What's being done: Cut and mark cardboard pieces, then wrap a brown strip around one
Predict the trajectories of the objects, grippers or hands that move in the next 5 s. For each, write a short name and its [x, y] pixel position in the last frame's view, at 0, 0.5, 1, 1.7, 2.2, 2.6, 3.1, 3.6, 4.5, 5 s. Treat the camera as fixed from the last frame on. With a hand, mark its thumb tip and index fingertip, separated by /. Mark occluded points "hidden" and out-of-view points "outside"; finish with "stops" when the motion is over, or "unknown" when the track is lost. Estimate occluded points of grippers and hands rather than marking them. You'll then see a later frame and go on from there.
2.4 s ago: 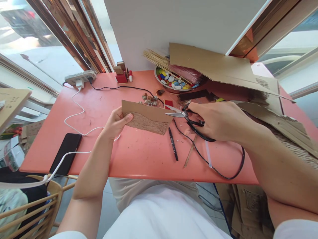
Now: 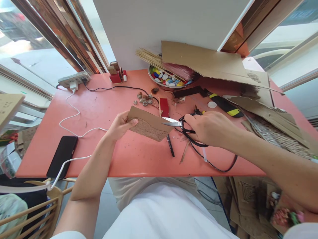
black scissors: [185, 125] [185, 125] [185, 126] [184, 126] [187, 115] [178, 123] [176, 125] [176, 125] [176, 127] [179, 128]
small cardboard rectangle with a dark brown back: [150, 123] [150, 124] [152, 125] [153, 126] [143, 115] [114, 103] [132, 143] [139, 143] stops
left hand: [140, 119]/[142, 117] [140, 119]/[142, 118] [142, 120]/[144, 119] [142, 121]/[145, 120] [134, 110]/[132, 108] [101, 105]/[100, 101] [122, 142]/[115, 130] [131, 155]/[133, 141] [132, 154]/[133, 144] outside
right hand: [185, 126]/[185, 125] [185, 123]/[186, 124] [184, 127]/[187, 124] [180, 126]/[183, 124] [186, 119]/[191, 119] [181, 126]/[181, 125] [179, 135]/[175, 138] [220, 113]/[215, 113] [181, 132]/[176, 131] [183, 136]/[180, 135]

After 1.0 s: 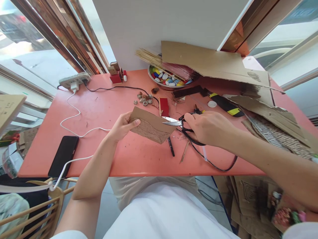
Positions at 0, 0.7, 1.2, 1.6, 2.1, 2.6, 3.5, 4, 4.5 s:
black scissors: [185, 125] [185, 126] [187, 115] [178, 122] [177, 125] [177, 125] [177, 127] [179, 128] [177, 131]
small cardboard rectangle with a dark brown back: [152, 125] [153, 126] [143, 115] [115, 103] [133, 143] [140, 143] stops
left hand: [143, 120]/[144, 119] [143, 121]/[145, 120] [135, 109]/[133, 108] [102, 106]/[101, 101] [122, 142]/[115, 130] [132, 154]/[133, 141] [133, 154]/[133, 144] outside unknown
right hand: [184, 127]/[187, 124] [181, 125]/[183, 123] [186, 118]/[192, 119] [182, 126]/[181, 125] [179, 135]/[175, 138] [220, 112]/[215, 113] [182, 132]/[177, 130] [183, 135]/[181, 135] [183, 139]/[177, 137]

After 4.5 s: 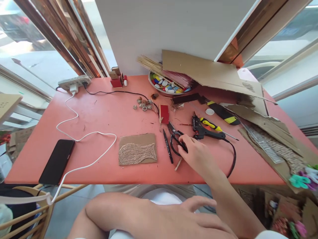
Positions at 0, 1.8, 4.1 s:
clear plastic ruler: [262, 143] [262, 143] [251, 126]
right hand: [181, 145]/[175, 143] [182, 147]/[180, 145] [253, 136]/[252, 134]

